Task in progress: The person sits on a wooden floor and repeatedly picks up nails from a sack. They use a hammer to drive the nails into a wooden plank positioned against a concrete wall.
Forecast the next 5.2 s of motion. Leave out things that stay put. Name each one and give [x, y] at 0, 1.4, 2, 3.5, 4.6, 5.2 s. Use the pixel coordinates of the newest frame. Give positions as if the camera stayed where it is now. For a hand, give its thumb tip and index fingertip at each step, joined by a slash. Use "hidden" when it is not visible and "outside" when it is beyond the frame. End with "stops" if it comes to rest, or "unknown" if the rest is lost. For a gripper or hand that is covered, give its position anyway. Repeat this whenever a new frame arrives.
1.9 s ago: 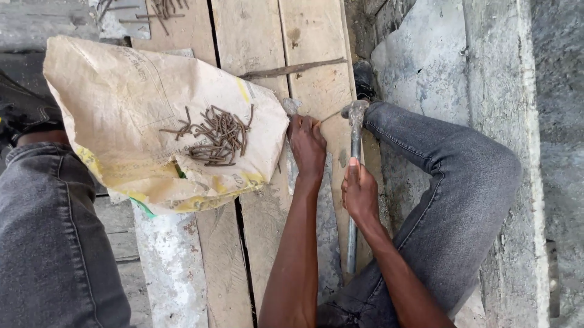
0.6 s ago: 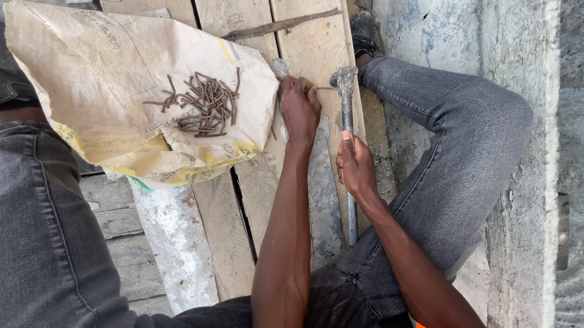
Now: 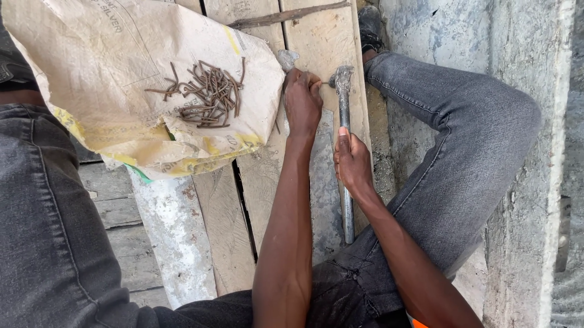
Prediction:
claw hammer with metal handle: [345, 133] [369, 134] [363, 132] [389, 127] [541, 309] [536, 301]
rusty nail: [323, 83] [332, 85] [334, 82] [339, 40] [539, 237] [540, 227]
left hand: [318, 82]/[318, 84] [320, 84]/[318, 85] [321, 85]/[319, 84] [334, 59]/[324, 47] [536, 238]/[516, 252] [528, 231]/[520, 236]
right hand: [344, 129]/[338, 151] [371, 130]/[357, 149] [364, 128]/[352, 146] [380, 132]/[378, 156] [542, 311]/[511, 317] [533, 305]/[510, 316]

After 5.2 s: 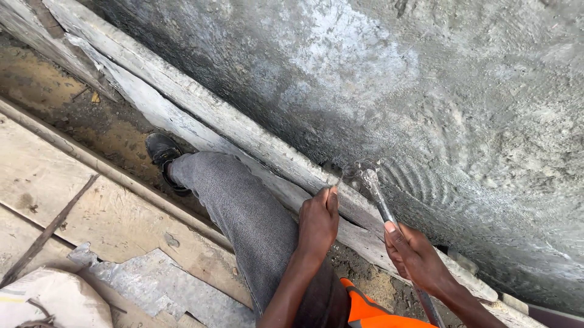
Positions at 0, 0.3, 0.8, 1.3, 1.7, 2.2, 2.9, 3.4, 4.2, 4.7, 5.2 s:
claw hammer with metal handle: [391, 225] [382, 221] [384, 223] [390, 217] [452, 201] [465, 188] [403, 202] [391, 223] [409, 216] [397, 226] [404, 209]
rusty nail: [338, 182] [337, 180] [337, 182] [339, 181] [338, 182] [339, 183] [349, 185] [341, 187] [344, 183] [340, 186] [331, 183]
left hand: [332, 193]/[338, 197] [332, 193]/[337, 198] [332, 195]/[336, 203] [333, 195]/[338, 202] [331, 197]/[338, 203] [333, 197]/[339, 203] [342, 199]/[341, 214] [336, 198]/[341, 212] [339, 197]/[341, 212] [338, 197]/[343, 210] [328, 190]/[327, 206]
right hand: [390, 230]/[391, 251] [380, 231]/[384, 246] [387, 232]/[383, 249] [393, 225]/[387, 242] [445, 226]/[426, 242] [458, 210]/[439, 227] [405, 212]/[399, 231] [392, 232]/[385, 239] [411, 225]/[402, 248] [399, 231]/[399, 251] [403, 217]/[396, 233]

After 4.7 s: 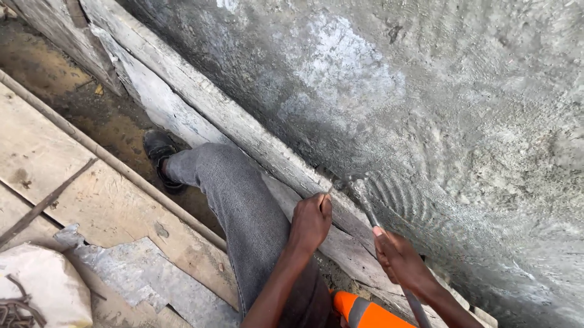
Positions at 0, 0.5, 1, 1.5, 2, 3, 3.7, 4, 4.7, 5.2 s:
claw hammer with metal handle: [378, 231] [385, 214] [381, 215] [340, 176] [133, 130] [195, 160] [152, 163] [155, 182] [145, 199] [159, 223]
rusty nail: [328, 190] [321, 185] [322, 186] [130, 131] outside hidden hidden hidden hidden hidden
rusty nail: hidden hidden hidden hidden hidden hidden hidden outside [112, 203] [114, 205]
left hand: [326, 200]/[330, 213] [317, 192]/[315, 206] [316, 192]/[317, 204] [134, 149]/[150, 170] outside outside outside outside [113, 210]/[111, 214] [114, 213]/[103, 213]
right hand: [379, 236]/[378, 256] [384, 221]/[377, 237] [381, 225]/[375, 240] [341, 181]/[340, 204] [134, 140]/[154, 164] [193, 154]/[194, 172] [145, 164]/[163, 180] [138, 174]/[154, 192] [125, 197]/[144, 208] [149, 224]/[157, 237]

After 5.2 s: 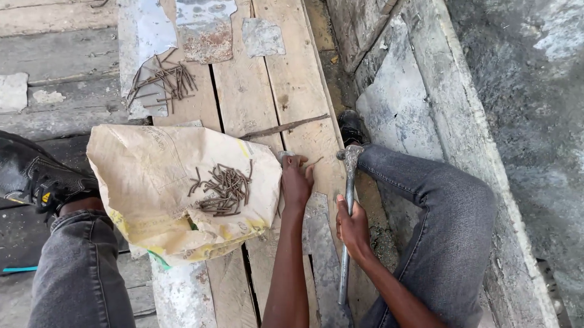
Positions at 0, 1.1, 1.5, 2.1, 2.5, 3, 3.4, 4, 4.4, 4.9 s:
claw hammer with metal handle: [349, 202] [335, 201] [366, 182] [364, 216] [361, 215] [365, 214] [361, 213] [362, 215] [353, 215] [455, 207]
rusty nail: [316, 162] [308, 165] [312, 163] [316, 161] [328, 154] [327, 158] [327, 162] [336, 180] [333, 183] [369, 137]
left hand: [312, 167]/[305, 162] [310, 164]/[305, 170] [309, 165]/[304, 171] [309, 164]/[304, 167] [327, 154]/[318, 151] [317, 157]/[320, 156] [317, 163]/[315, 161] [333, 185]/[322, 179] [330, 188]/[325, 188] [365, 147]/[370, 152]
right hand: [340, 197]/[340, 212] [330, 195]/[333, 216] [365, 189]/[355, 212] [368, 211]/[356, 227] [363, 206]/[352, 224] [366, 204]/[356, 221] [363, 204]/[353, 221] [363, 205]/[353, 221] [355, 205]/[344, 222] [463, 223]/[433, 239]

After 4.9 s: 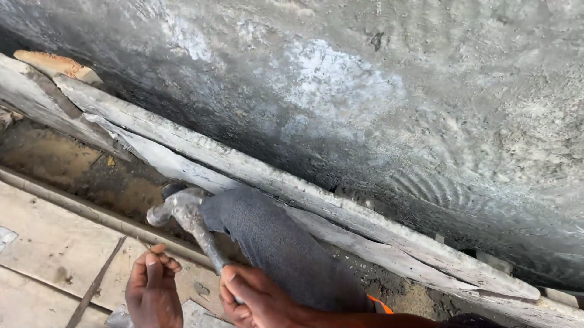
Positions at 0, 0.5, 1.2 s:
claw hammer with metal handle: [217, 262] [407, 213] [417, 242]
rusty nail: [144, 244] [364, 221] [363, 215]
left hand: [150, 255]/[162, 250] [360, 229]/[369, 242] [364, 225]/[368, 233]
right hand: [227, 274]/[231, 301] [412, 221]/[409, 241] [418, 253]/[424, 269]

